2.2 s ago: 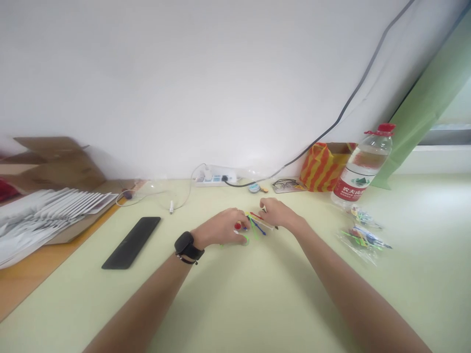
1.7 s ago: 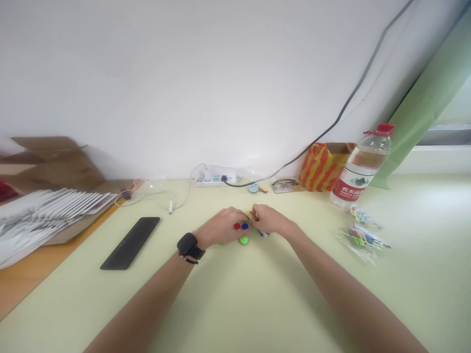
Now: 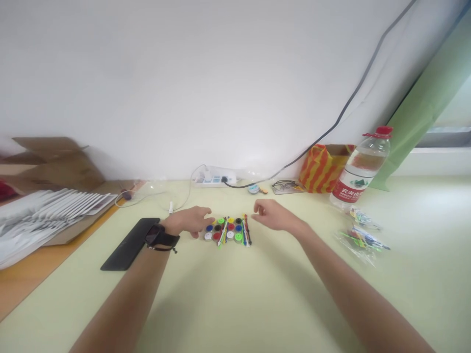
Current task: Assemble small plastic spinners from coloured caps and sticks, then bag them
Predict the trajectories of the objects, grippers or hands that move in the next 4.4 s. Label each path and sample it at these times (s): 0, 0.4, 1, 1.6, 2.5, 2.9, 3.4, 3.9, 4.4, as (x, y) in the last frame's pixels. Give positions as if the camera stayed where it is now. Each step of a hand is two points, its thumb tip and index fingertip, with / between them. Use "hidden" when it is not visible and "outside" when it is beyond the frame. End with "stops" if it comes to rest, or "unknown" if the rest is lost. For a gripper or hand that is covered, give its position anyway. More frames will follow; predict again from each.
small clear plastic bag: (362, 242) (335, 233) (291, 218) (282, 202) (287, 185) (308, 169) hidden hidden hidden
left hand: (217, 221)/(211, 215) (223, 222)/(223, 214) (273, 208)/(272, 194) (276, 197)/(274, 196) (274, 195)/(272, 197) (276, 207)/(276, 208) (279, 233)/(282, 228) (275, 226)/(278, 228) (280, 231)/(274, 226)

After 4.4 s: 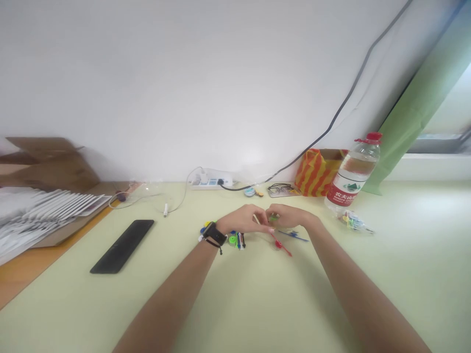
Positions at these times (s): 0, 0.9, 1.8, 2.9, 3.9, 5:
white plastic cap: hidden (256, 209) (250, 221) hidden (250, 224) (250, 224)
red plastic cap: (278, 244) (278, 244) (278, 243) (256, 221) stops
red plastic stick: (280, 246) (280, 246) (278, 243) (273, 223) stops
green plastic cap: hidden hidden hidden hidden (289, 202) (261, 210)
green plastic stick: hidden hidden hidden hidden (289, 199) (264, 209)
left hand: (273, 234)/(268, 229) (258, 215)/(256, 210) (254, 215)/(252, 216) (259, 227)/(260, 227) (264, 213)/(265, 208) (264, 228)/(258, 225)
right hand: (273, 227)/(268, 226) (257, 213)/(257, 211) (279, 248)/(279, 243) (291, 231)/(289, 226) (291, 204)/(291, 206) (269, 214)/(263, 214)

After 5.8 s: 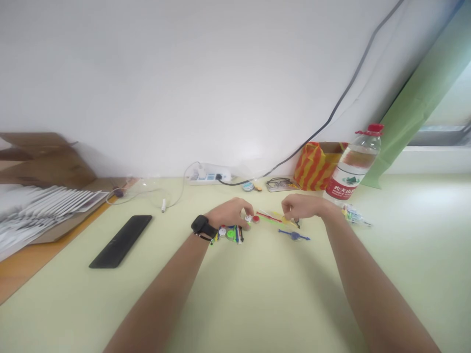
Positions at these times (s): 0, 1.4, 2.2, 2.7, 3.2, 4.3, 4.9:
yellow plastic cap: (287, 217) (261, 204) (257, 227) stops
yellow plastic stick: (286, 217) (262, 204) (275, 221) stops
blue plastic cap: (294, 235) (294, 235) (294, 239) (267, 199) (264, 197) (247, 236) (247, 235)
blue plastic stick: (294, 235) (294, 235) (294, 240) (267, 198) (265, 197) (268, 227) (266, 223)
black plastic cap: (295, 222) (295, 222) (295, 222) (295, 222) (295, 222) (295, 218) (260, 227)
black plastic stick: (296, 221) (296, 221) (296, 221) (296, 221) (296, 221) (291, 216) (262, 228)
left hand: (251, 229)/(253, 219) (264, 216)/(262, 214) (250, 232)/(254, 219) (267, 216)/(266, 202) (267, 202)/(265, 199) (254, 241)/(258, 232) (262, 232)/(263, 231)
right hand: (289, 220)/(290, 218) (267, 206)/(262, 206) (298, 246)/(296, 234) (267, 209)/(273, 202) (266, 200)/(266, 197) (300, 220)/(295, 221) (264, 229)/(263, 228)

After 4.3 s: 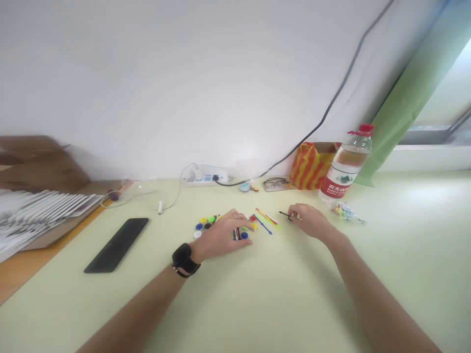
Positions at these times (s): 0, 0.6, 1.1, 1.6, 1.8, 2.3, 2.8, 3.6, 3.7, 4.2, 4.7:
red plastic stick: (266, 216) (266, 217) (265, 217) (266, 220) (267, 223) (262, 227) stops
yellow plastic stick: (270, 219) (269, 219) (269, 219) (269, 223) (269, 225) (268, 232) (266, 240) (265, 238) (265, 237) (263, 233) (263, 233)
black plastic cap: (291, 217) (257, 227) (256, 242) (254, 240) (254, 240) (254, 236) stops
black plastic stick: (287, 215) (258, 227) (264, 218) (264, 219) (264, 220) hidden hidden hidden hidden hidden hidden
left hand: (251, 241)/(255, 232) (258, 231)/(259, 230) (258, 247)/(255, 249) (245, 242)/(247, 237) (245, 240)/(246, 239) (253, 239)/(251, 232) (253, 238)/(251, 232) (230, 211)/(231, 207) (223, 208)/(223, 205) (205, 206)/(202, 210) (212, 214)/(207, 220)
right hand: (296, 219)/(292, 220) (260, 228)/(259, 227) (266, 220)/(260, 214) (268, 224)/(264, 223) (273, 228)/(270, 230) (264, 230)/(262, 232) (265, 228)/(261, 229) (266, 234)/(268, 238) (267, 234)/(268, 238) (275, 224)/(275, 229) (264, 225)/(261, 227)

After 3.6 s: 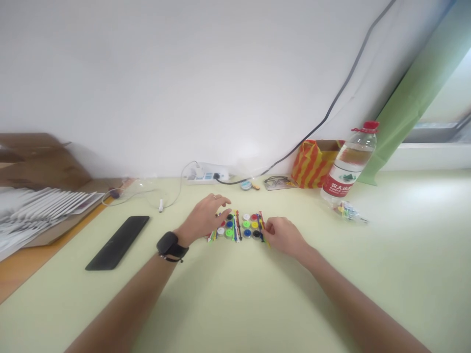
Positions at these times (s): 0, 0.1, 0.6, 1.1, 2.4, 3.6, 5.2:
small clear plastic bag: (350, 211) (350, 211) (350, 211) (350, 211) (350, 211) (343, 211) (307, 181)
left hand: (231, 209)/(231, 206) (224, 207)/(224, 203) (206, 204)/(203, 208) (213, 213)/(207, 218) (208, 228)/(211, 208) (210, 219)/(215, 202) (290, 225)/(295, 218)
right hand: (267, 232)/(269, 237) (268, 233)/(269, 237) (276, 222)/(277, 228) (265, 224)/(263, 226) (231, 231)/(227, 213) (341, 213)/(343, 212) (324, 175)/(321, 175)

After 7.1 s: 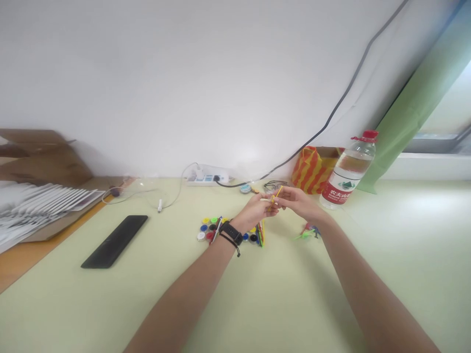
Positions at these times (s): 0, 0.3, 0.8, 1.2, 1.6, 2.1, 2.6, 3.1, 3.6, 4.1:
yellow plastic cap: (274, 198) (275, 201) (276, 209) (271, 225) stops
yellow plastic stick: (277, 195) (276, 199) (280, 203) (290, 222) stops
green plastic cap: (306, 234) (306, 234) (306, 234) (306, 234) (305, 236) (292, 218) (281, 203) (278, 226) stops
green plastic stick: (303, 235) (303, 235) (303, 235) (303, 235) (300, 237) (291, 217) (282, 199) (292, 220) stops
left hand: (276, 205)/(274, 200) (278, 208)/(275, 197) (279, 219)/(278, 218) (273, 230)/(272, 228) (269, 229)/(271, 226) (271, 224)/(273, 218) (284, 210)/(285, 210) (282, 230)/(283, 229) (279, 227)/(280, 223) (280, 215)/(280, 210)
right hand: (274, 200)/(271, 199) (273, 204)/(272, 203) (284, 210)/(277, 209) (304, 229)/(300, 228) (309, 241)/(306, 236) (297, 223)/(290, 219) (283, 206)/(281, 205) (302, 218)/(295, 217) (312, 227)/(313, 222) (316, 227)/(313, 219)

